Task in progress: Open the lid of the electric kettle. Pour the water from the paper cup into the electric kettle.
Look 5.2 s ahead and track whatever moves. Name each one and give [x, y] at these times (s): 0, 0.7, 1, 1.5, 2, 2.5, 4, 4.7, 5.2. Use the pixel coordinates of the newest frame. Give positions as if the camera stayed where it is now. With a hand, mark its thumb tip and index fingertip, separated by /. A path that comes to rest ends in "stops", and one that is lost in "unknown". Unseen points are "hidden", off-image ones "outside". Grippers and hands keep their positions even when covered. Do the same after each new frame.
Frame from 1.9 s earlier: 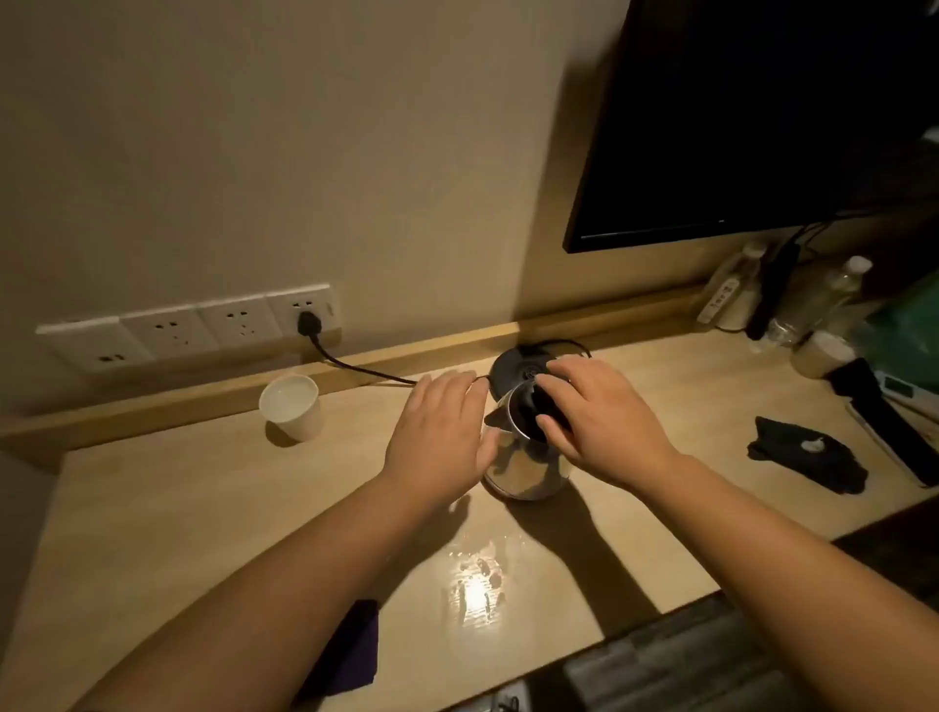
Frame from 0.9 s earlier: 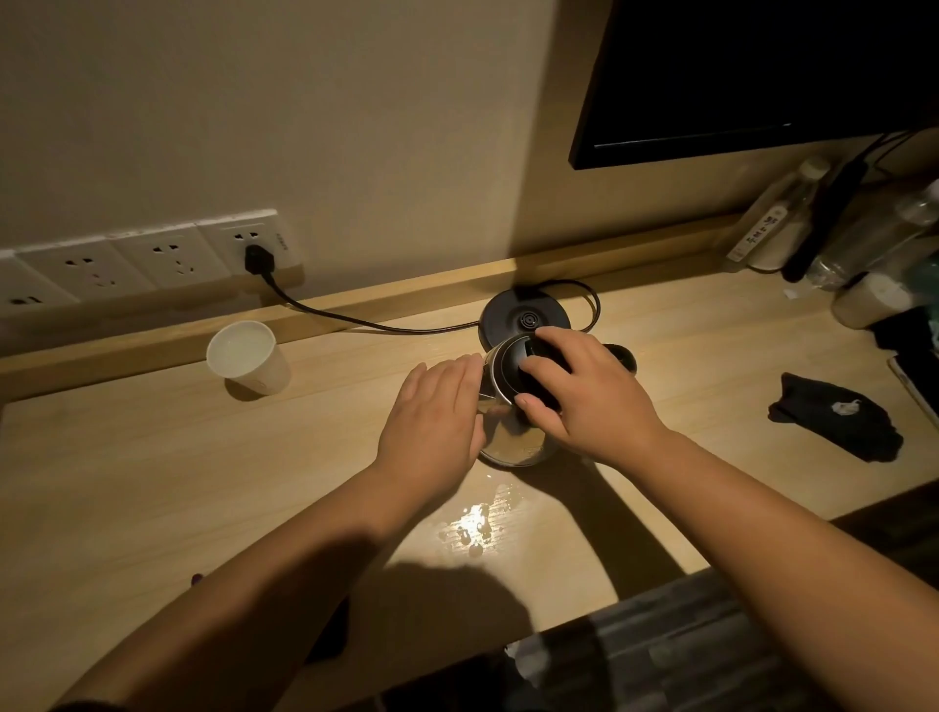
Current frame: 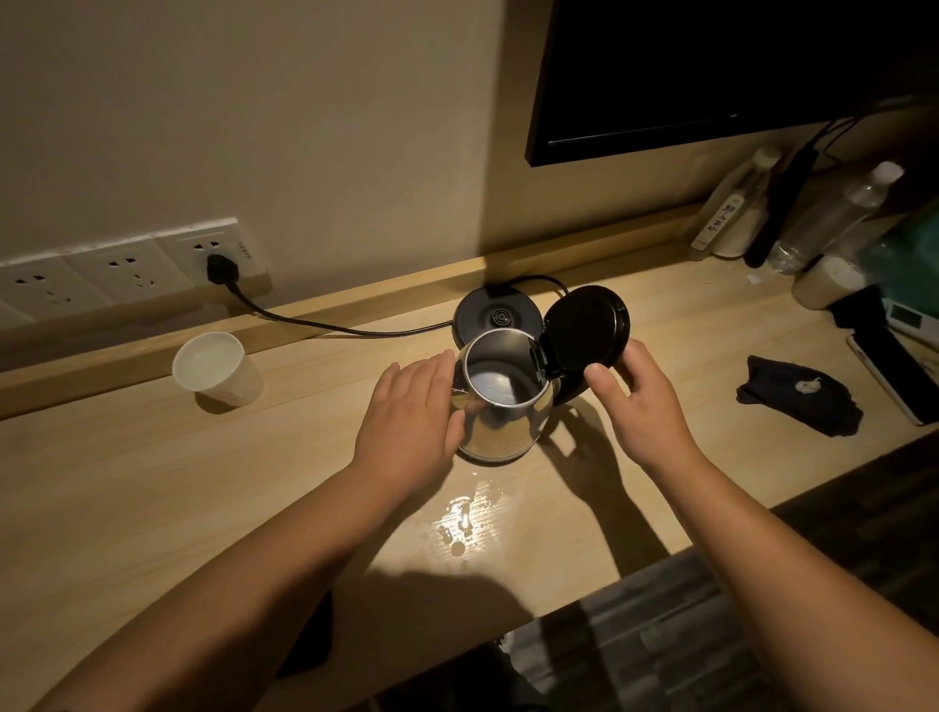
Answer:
white paper cup: [217, 368] [217, 368] [217, 368] [217, 368] [217, 368] [212, 365] [424, 315] [454, 327] [456, 329]
left hand: [457, 408]/[444, 353] [462, 408]/[443, 352] [425, 444]/[395, 387] [313, 532]/[286, 485] [202, 452]/[168, 419] [251, 391]/[191, 344] [428, 362]/[420, 275] [447, 371]/[461, 292] [447, 370]/[464, 292]
right hand: [587, 364]/[580, 343] [615, 373]/[635, 320] [517, 506]/[514, 463] [400, 536]/[422, 475] [399, 532]/[427, 472] [401, 531]/[430, 477] [404, 529]/[427, 470] stops

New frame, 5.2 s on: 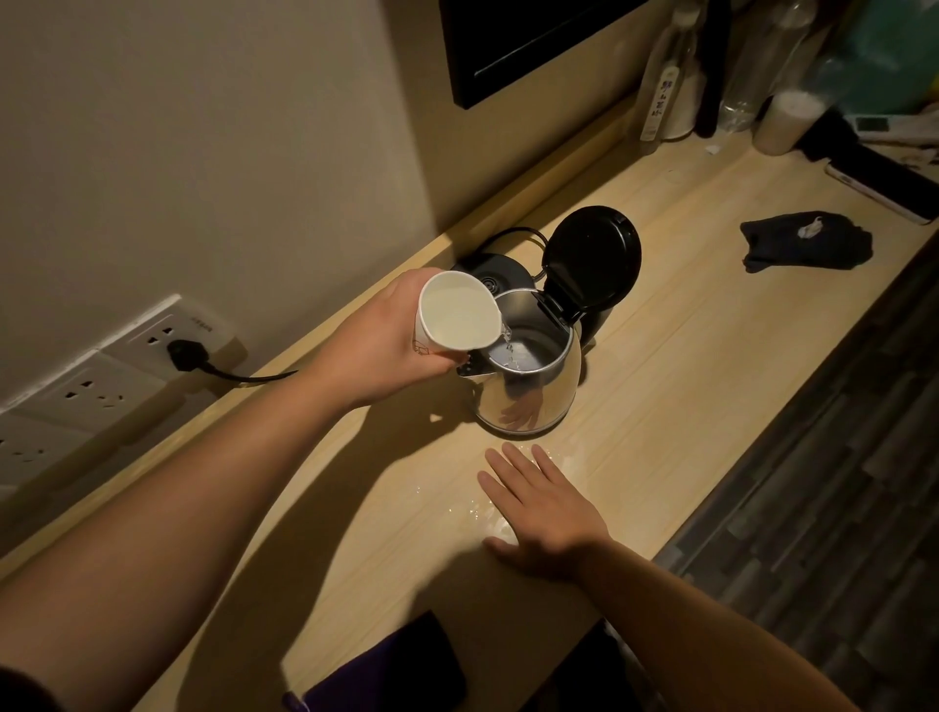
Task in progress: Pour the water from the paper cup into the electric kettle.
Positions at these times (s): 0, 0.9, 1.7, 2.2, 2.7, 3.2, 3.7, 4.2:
left hand: [465, 358]/[448, 271] [463, 358]/[456, 270] [467, 358]/[462, 269] [467, 358]/[464, 269] [468, 358]/[467, 269] [469, 357]/[471, 268] stops

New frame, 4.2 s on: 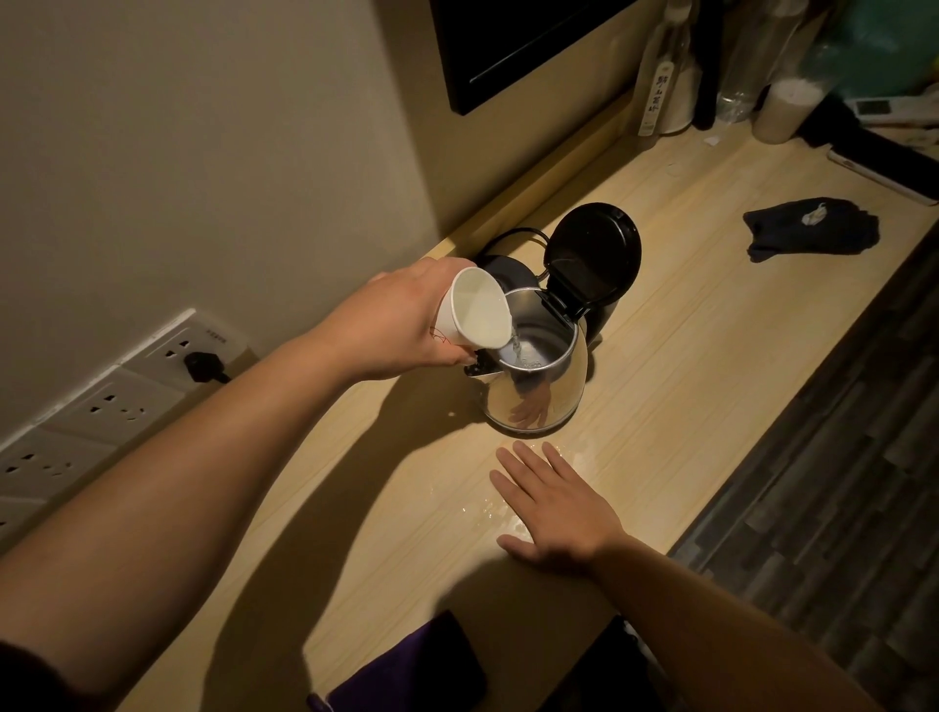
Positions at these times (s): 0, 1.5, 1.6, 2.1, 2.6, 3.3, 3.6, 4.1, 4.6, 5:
white paper cup: [474, 308] [479, 309] [479, 309] [479, 310] [481, 309] [483, 309] [485, 309] [489, 309] [494, 313] [509, 319]
left hand: [475, 358]/[478, 270] [483, 365]/[488, 268] [482, 364]/[487, 268] [484, 364]/[491, 269] [484, 364]/[494, 266] [487, 364]/[500, 266] [488, 364]/[502, 266] [497, 368]/[512, 265] [502, 371]/[519, 265] [506, 375]/[530, 273]

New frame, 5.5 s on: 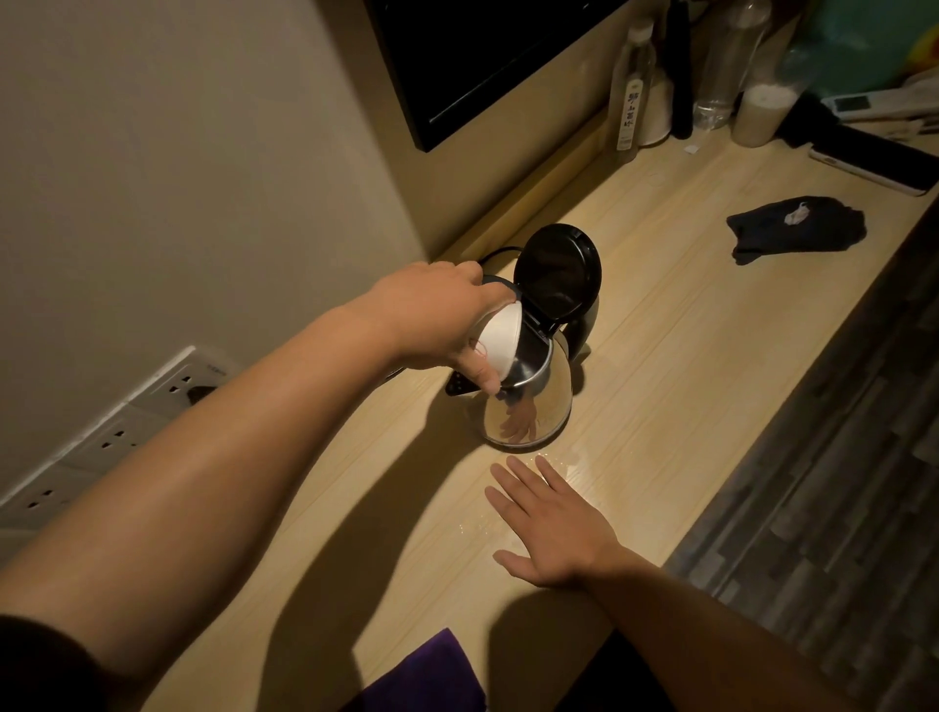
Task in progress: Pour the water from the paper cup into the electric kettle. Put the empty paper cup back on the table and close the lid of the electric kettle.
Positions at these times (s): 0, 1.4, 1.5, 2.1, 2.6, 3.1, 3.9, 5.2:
white paper cup: [494, 339] [257, 563] [258, 545] [249, 469] [256, 462] stops
left hand: [505, 389]/[516, 288] [282, 584]/[216, 542] [278, 564]/[221, 524] [272, 488]/[226, 460] [276, 494]/[218, 464] [273, 560]/[240, 538] [460, 517]/[426, 485] [491, 421]/[454, 367]
right hand: [497, 547]/[488, 480] [280, 521]/[252, 535] [279, 507]/[252, 515] [265, 442]/[246, 440] [270, 429]/[271, 425] [302, 495]/[303, 454] [526, 502]/[506, 470] [505, 372]/[486, 338]

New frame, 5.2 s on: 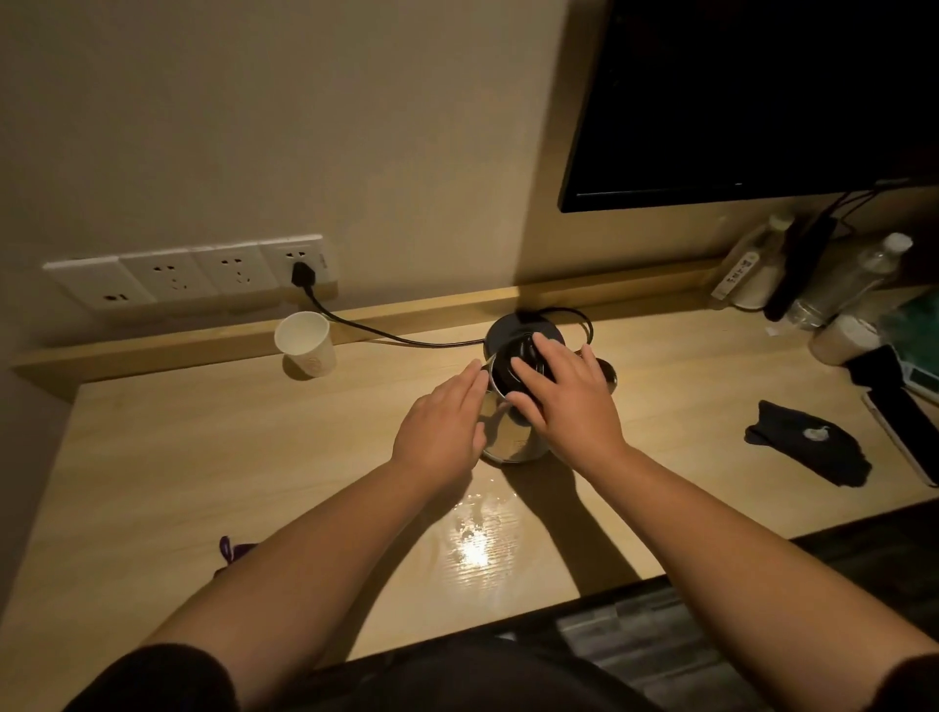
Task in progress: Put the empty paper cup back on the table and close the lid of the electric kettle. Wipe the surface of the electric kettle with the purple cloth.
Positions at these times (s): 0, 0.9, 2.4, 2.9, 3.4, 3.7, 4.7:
steel electric kettle with black lid: [516, 404] [511, 407] [515, 404] [492, 395] [485, 409] [500, 408] [483, 410]
purple cloth: [239, 556] [239, 556] [314, 544] [335, 521] [401, 395] [487, 379] [480, 382]
left hand: [483, 419]/[483, 365] [483, 424]/[477, 368] [338, 548]/[338, 524] [349, 519]/[342, 501] [411, 396]/[403, 372] [501, 389]/[496, 353] [493, 395]/[485, 374]
right hand: [515, 390]/[518, 360] [514, 396]/[511, 370] [604, 358]/[599, 385] [466, 330]/[483, 310] [495, 336]/[489, 306] [510, 337]/[508, 309] [499, 340]/[492, 312]

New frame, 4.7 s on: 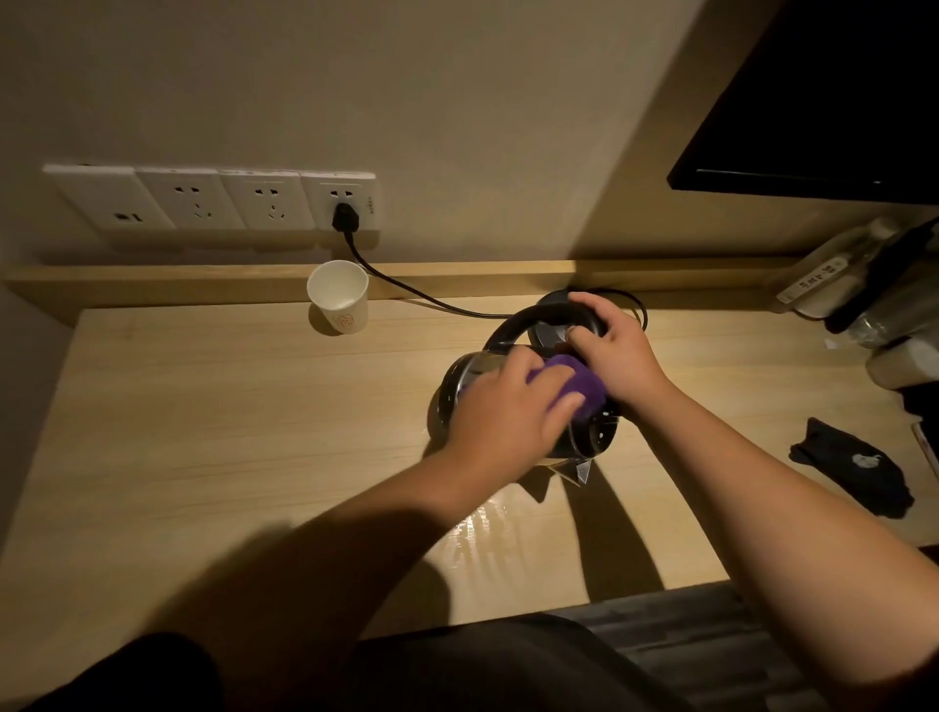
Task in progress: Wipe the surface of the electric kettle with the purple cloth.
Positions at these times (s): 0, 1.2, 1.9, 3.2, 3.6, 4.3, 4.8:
purple cloth: [569, 385] [472, 380] [531, 426] [473, 368] [456, 427] [407, 391] [491, 351]
left hand: [567, 395]/[554, 366] [467, 382]/[454, 363] [521, 440]/[518, 405] [477, 354]/[480, 351] [463, 428]/[461, 421] [415, 348]/[416, 349] [504, 343]/[505, 331]
right hand: [570, 328]/[566, 295] [605, 356]/[603, 336] [614, 364]/[610, 360] [609, 353]/[607, 321] [613, 350]/[607, 327] [597, 348]/[595, 314] [592, 351]/[594, 311]

